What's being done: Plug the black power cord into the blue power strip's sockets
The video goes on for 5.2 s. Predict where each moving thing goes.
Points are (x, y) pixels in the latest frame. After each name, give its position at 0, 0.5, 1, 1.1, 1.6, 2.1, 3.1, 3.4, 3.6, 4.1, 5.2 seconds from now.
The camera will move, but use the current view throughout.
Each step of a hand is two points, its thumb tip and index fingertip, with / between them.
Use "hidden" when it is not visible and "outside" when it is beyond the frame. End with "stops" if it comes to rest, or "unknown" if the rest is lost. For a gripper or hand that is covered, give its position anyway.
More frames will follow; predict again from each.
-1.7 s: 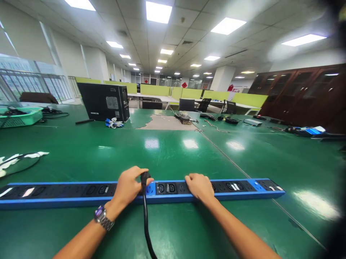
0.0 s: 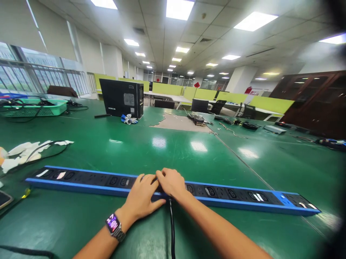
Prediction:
black power cord with plug: (172, 218) (170, 213) (134, 202) (122, 205) (127, 208) (128, 210) (128, 207) (128, 207) (128, 205) (112, 189) (168, 206)
left hand: (162, 199)/(164, 182) (179, 186)/(171, 187) (148, 167)/(145, 169) (140, 175)/(139, 176) (142, 186)/(143, 173) (134, 191)/(132, 173) (138, 192)/(141, 178) (137, 189)/(139, 178) (137, 188)/(140, 179) (134, 171)/(130, 163) (174, 190)/(173, 182)
right hand: (160, 171)/(162, 179) (178, 179)/(181, 186) (178, 178)/(180, 186) (178, 178)/(181, 187) (179, 178)/(181, 186) (126, 166)/(131, 172) (184, 178)/(185, 183) (186, 180)/(190, 189) stops

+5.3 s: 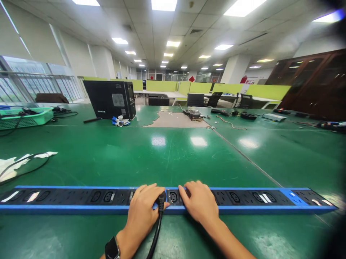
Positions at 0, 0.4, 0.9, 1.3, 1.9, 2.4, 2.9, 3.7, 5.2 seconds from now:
black power cord with plug: (160, 219) (160, 218) (159, 219) (162, 222) (232, 222) (213, 212) (224, 205) (209, 217) (223, 210)
left hand: (166, 204)/(165, 188) (154, 208)/(151, 188) (154, 206)/(150, 188) (152, 202)/(152, 186) (138, 193)/(141, 206) (139, 193)/(144, 206) (141, 194)/(145, 207) stops
right hand: (181, 186)/(185, 195) (157, 174)/(158, 178) (160, 187)/(157, 184) (161, 202)/(161, 190) (213, 197)/(209, 188) (198, 197)/(198, 186) (200, 190)/(199, 187) (200, 204)/(197, 191) (200, 197)/(199, 189)

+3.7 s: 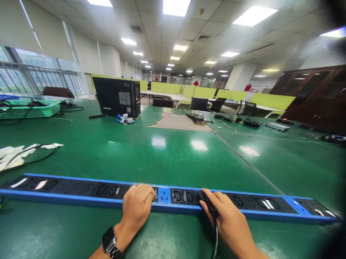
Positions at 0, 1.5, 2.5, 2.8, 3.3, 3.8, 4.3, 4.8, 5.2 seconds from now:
black power cord with plug: (214, 218) (228, 212) (171, 217) (174, 217) (234, 204) (222, 222) (226, 216) (166, 225) (231, 214)
right hand: (205, 205)/(202, 192) (206, 198)/(204, 190) (166, 192)/(166, 193) (165, 193)/(165, 194) (202, 187)/(200, 178) (207, 203)/(204, 191) (197, 196)/(196, 184) (165, 200)/(162, 190) (208, 196)/(206, 189)

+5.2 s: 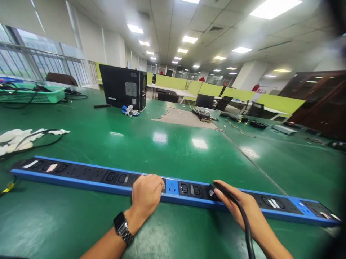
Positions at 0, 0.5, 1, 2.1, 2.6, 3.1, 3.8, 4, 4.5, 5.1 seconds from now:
black power cord with plug: (240, 206) (231, 212) (218, 206) (246, 207) (241, 208) (236, 212) (224, 219) (224, 217) (187, 212) (189, 206)
right hand: (217, 189)/(214, 182) (214, 196)/(211, 184) (198, 183)/(196, 180) (222, 189)/(218, 181) (217, 190)/(211, 182) (218, 197)/(214, 184) (211, 198)/(209, 183) (208, 196)/(208, 185) (179, 187)/(180, 176) (174, 185)/(174, 175)

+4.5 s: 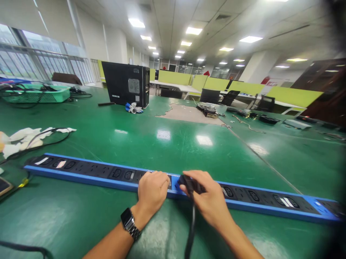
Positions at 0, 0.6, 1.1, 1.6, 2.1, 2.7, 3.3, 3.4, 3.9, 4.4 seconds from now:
black power cord with plug: (194, 209) (196, 204) (182, 209) (182, 204) (157, 194) (128, 207) (128, 208) (130, 206) (127, 197) (169, 206)
left hand: (164, 177)/(167, 187) (164, 177)/(167, 188) (164, 177)/(167, 188) (165, 179)/(170, 184) (165, 166)/(165, 155) (142, 181)/(148, 171) (163, 162)/(160, 155) (148, 154)/(151, 150) (147, 174)/(150, 163) (181, 187)/(181, 178)
right hand: (185, 184)/(186, 174) (179, 182)/(179, 173) (188, 191)/(179, 177) (200, 177)/(194, 172) (194, 179)/(192, 177) stops

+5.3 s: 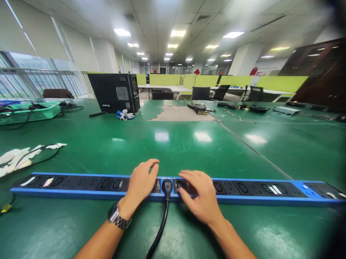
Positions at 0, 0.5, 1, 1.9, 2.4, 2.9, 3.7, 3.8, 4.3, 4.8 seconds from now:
black power cord with plug: (165, 213) (245, 204) (226, 204) (218, 214) (218, 214) (216, 209) (110, 219) (114, 218) (114, 216) (117, 215)
left hand: (158, 165)/(162, 164) (155, 174)/(156, 174) (156, 175)/(156, 175) (156, 176)/(156, 175) (155, 176)/(156, 175) (188, 192)/(191, 175) (124, 188)/(129, 175) (128, 187)/(134, 175) (134, 195)/(123, 168) (127, 191)/(125, 173)
right hand: (180, 188)/(177, 176) (215, 181)/(215, 177) (208, 184)/(208, 177) (217, 193)/(206, 180) (185, 169)/(188, 175) (213, 167)/(210, 170) (209, 169)/(208, 172) (209, 170)/(208, 173) (146, 159)/(145, 164) (131, 184)/(123, 179)

